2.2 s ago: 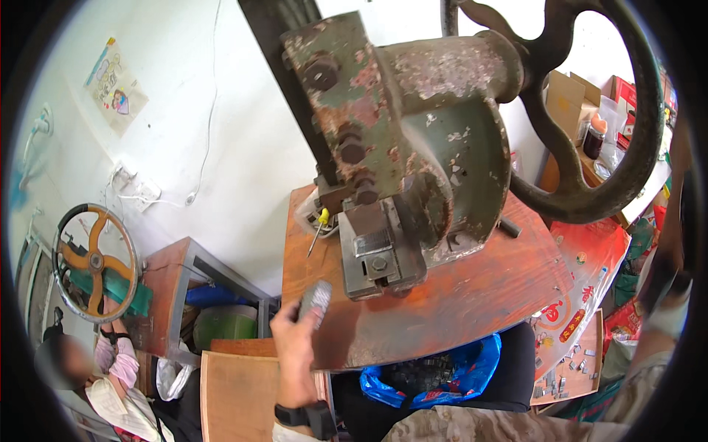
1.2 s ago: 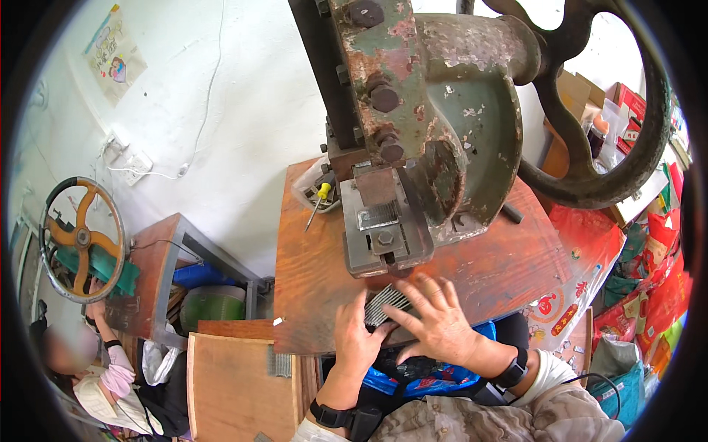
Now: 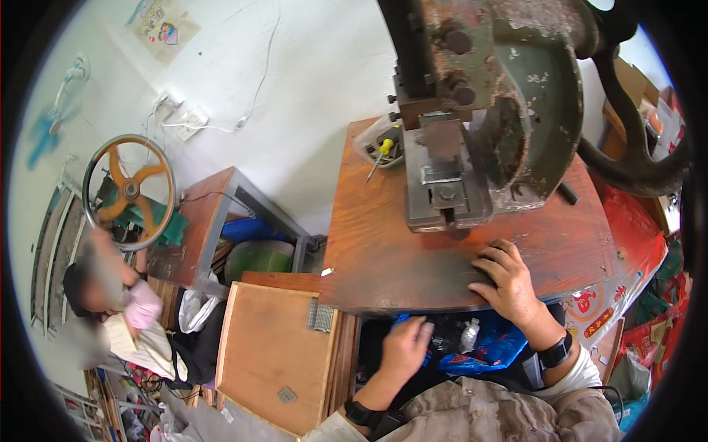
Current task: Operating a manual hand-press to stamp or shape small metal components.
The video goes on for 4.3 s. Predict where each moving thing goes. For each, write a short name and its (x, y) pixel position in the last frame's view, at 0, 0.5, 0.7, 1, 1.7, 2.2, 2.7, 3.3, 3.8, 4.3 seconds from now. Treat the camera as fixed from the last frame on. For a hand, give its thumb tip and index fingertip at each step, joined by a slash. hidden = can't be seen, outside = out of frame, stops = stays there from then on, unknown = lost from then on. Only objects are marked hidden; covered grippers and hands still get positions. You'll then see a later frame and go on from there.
stack of ribbed metal parts: (319, 316) (324, 314) (323, 314) (318, 313) (303, 297) (433, 156) (446, 169) stops
dark iron press handwheel: (619, 72) (619, 72) (619, 72) (619, 72) (619, 72) (619, 72) (619, 72) (619, 72) (619, 72) (622, 54)
left hand: (429, 327)/(423, 316) (320, 316)/(307, 314) (325, 318)/(314, 309) (328, 319)/(317, 307) (311, 302)/(305, 291) (436, 171)/(418, 162) (415, 173)/(416, 160) (422, 174)/(427, 151) (423, 175)/(430, 154) (423, 183)/(424, 154)

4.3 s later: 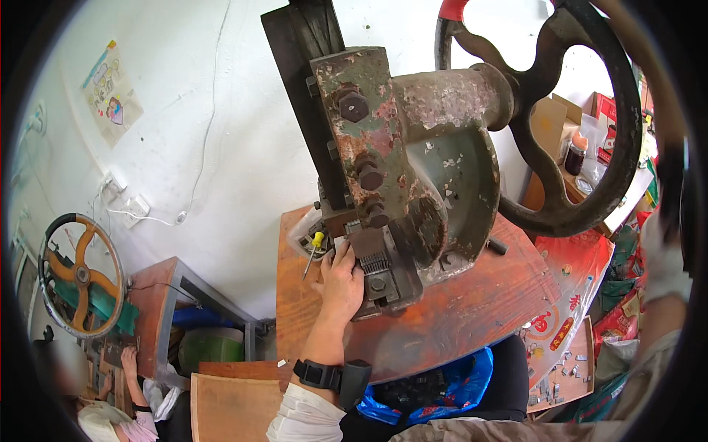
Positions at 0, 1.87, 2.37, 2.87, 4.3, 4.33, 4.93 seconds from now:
stack of ribbed metal parts: (373, 263) (353, 255) (324, 338) (364, 342) hidden hidden hidden
left hand: (356, 270)/(354, 243) (365, 257)/(350, 245) (338, 345)/(317, 332) (377, 349)/(344, 332) (290, 403)/(279, 395) (291, 403)/(280, 395) (298, 395)/(293, 390)

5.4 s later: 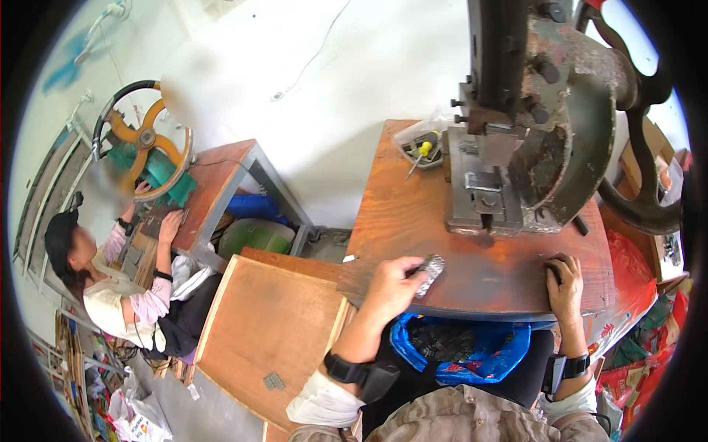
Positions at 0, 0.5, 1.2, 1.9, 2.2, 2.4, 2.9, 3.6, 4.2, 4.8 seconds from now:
narrow bunch of metal strips: (428, 275) (439, 261) stops
small cluster of metal pieces: (273, 381) (273, 381) (281, 380) (267, 376) (271, 377) (310, 354) (500, 286) (511, 280) (504, 281) (504, 280)
left hand: (421, 275)/(418, 262) (366, 300)/(361, 288) (281, 383)/(273, 379) (259, 376)/(262, 373) (269, 372)/(269, 367) (324, 350)/(321, 341) (490, 288)/(491, 276) (495, 286)/(495, 275) (494, 284)/(494, 272) (489, 282)/(488, 265)
right hand: (552, 272)/(552, 264) (557, 267)/(555, 259) (313, 375)/(310, 367) (299, 374)/(294, 366) (301, 371)/(300, 366) (367, 360)/(362, 352) (514, 291)/(512, 282) (510, 282)/(512, 275) (506, 281)/(505, 273) (500, 284)/(499, 274)

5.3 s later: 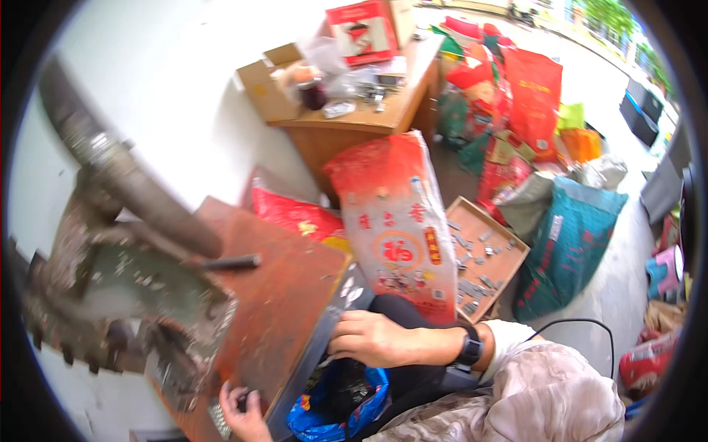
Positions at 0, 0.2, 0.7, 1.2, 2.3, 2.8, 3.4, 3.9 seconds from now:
small cluster of metal pieces: (327, 359) (440, 291) (482, 285) (487, 281) hidden hidden hidden hidden
blue plastic bag of metal parts: (341, 400) (341, 400) (341, 400) (341, 400) (341, 400) (334, 386) (334, 386) (328, 389)
left hand: (252, 394)/(228, 382) (262, 360)/(247, 353) (316, 312)/(282, 302) (323, 311)/(284, 303) outside outside unknown
right hand: (344, 354)/(343, 347) (442, 303)/(443, 299) (483, 284)/(485, 283) (494, 282)/(496, 275) (367, 313)/(360, 317) (340, 363)/(334, 370) (335, 364)/(330, 368) (319, 375)/(315, 379)

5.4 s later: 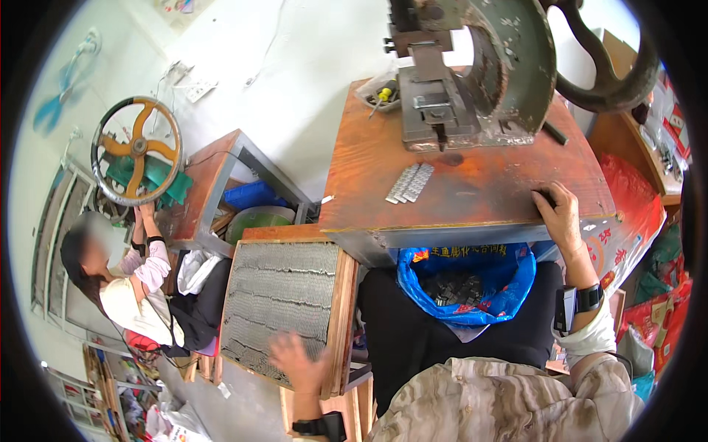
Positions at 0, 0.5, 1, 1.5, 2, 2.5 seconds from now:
left hand: (312, 352)/(285, 335) (329, 353)/(308, 327) (325, 348)/(297, 335) (298, 361)/(275, 357) (296, 344)/(275, 336) (411, 197)/(379, 186)
right hand: (536, 196)/(538, 190) (532, 202)/(534, 195) (535, 202)/(536, 196) (538, 205)/(540, 198) (498, 330)/(498, 327) (503, 314)/(502, 300)

